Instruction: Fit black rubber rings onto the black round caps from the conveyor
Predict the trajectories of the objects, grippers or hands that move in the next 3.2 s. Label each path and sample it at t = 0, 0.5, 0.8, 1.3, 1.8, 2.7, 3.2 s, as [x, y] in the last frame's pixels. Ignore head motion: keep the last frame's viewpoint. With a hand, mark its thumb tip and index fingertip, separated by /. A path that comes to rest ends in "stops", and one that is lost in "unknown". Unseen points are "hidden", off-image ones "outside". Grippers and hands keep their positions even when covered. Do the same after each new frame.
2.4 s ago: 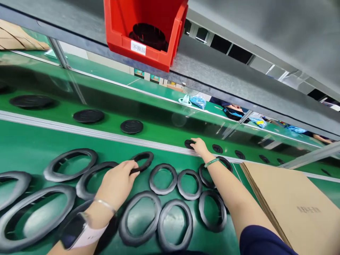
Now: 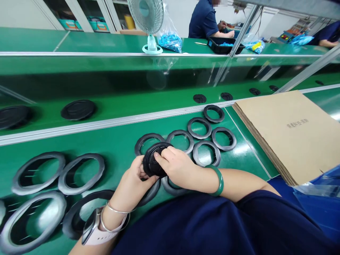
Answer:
black round cap: [158, 159] [159, 163] [160, 165] [157, 163] [166, 141] [138, 100] [138, 100]
black rubber ring: [157, 159] [158, 162] [159, 165] [156, 162] [166, 142] [138, 101] [138, 101]
black round cap: [200, 98] [200, 98] [200, 98] [200, 98] [200, 98] [190, 100] [187, 101]
left hand: [160, 175]/[150, 160] [163, 177]/[150, 158] [157, 168]/[152, 161] [153, 164]/[148, 158] [131, 162]/[143, 149] [140, 156]/[142, 152] [146, 160]/[139, 155]
right hand: [162, 163]/[154, 155] [161, 152]/[164, 147] [162, 156]/[167, 151] [158, 166]/[160, 150] [169, 137]/[171, 134] [175, 99]/[175, 95] [184, 97]/[185, 98]

